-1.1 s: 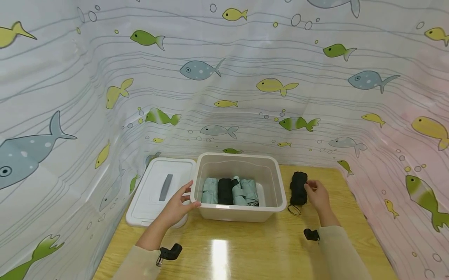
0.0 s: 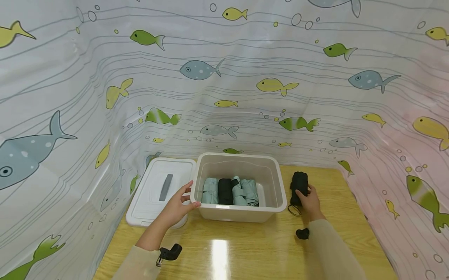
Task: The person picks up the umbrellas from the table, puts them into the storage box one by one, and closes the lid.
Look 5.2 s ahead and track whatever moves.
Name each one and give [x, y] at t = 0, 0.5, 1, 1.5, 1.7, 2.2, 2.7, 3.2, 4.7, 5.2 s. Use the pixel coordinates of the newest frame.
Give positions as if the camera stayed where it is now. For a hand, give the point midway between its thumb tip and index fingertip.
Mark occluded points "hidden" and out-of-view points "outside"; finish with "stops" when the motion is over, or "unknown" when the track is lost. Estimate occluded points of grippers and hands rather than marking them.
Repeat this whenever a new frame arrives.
black folded umbrella: [299, 188] [299, 188] [298, 188] [297, 187] [298, 187] [296, 188] [297, 191] [299, 188] [285, 172] [271, 174]
right hand: [301, 188] [300, 186] [298, 186] [297, 186] [297, 185] [296, 184] [299, 185] [301, 182] [281, 161] [263, 164]

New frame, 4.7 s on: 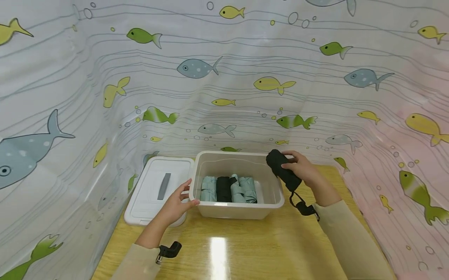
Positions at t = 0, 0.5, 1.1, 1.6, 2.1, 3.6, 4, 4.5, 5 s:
black folded umbrella: [283, 170] [269, 171] [261, 178] [261, 186] hidden [258, 192] stops
right hand: [278, 159] [261, 162] [251, 169] [253, 178] unknown

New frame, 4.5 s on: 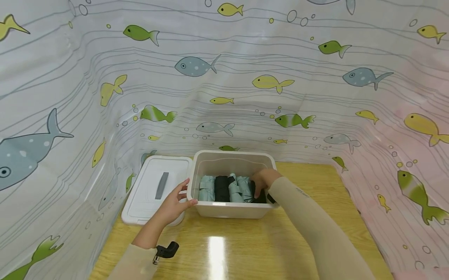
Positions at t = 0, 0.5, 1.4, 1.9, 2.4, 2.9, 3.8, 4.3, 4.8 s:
left hand: [188, 190] [189, 190] [188, 190] [189, 190] [188, 190] [188, 190] [189, 190] [188, 190] [173, 180]
right hand: [251, 191] [248, 180] [253, 179] [260, 185] [270, 190] [273, 193] stops

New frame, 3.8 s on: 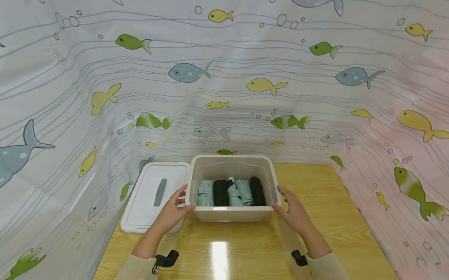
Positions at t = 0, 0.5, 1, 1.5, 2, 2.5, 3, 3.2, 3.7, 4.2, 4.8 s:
left hand: [186, 195] [186, 195] [171, 186] [159, 183] [154, 183] [152, 189] [155, 192] [155, 192] [155, 193] [155, 194] [151, 186]

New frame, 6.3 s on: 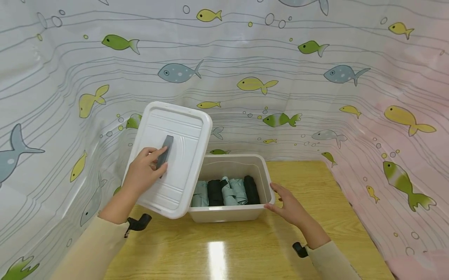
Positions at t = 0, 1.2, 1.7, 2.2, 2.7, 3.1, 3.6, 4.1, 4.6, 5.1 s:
white box lid with gray handle: [166, 157] [215, 179] [220, 183] [224, 182] stops
left hand: [161, 156] [211, 177] [218, 182] [222, 180] [222, 179] [217, 179] [209, 177] [196, 176] [186, 182] [184, 189]

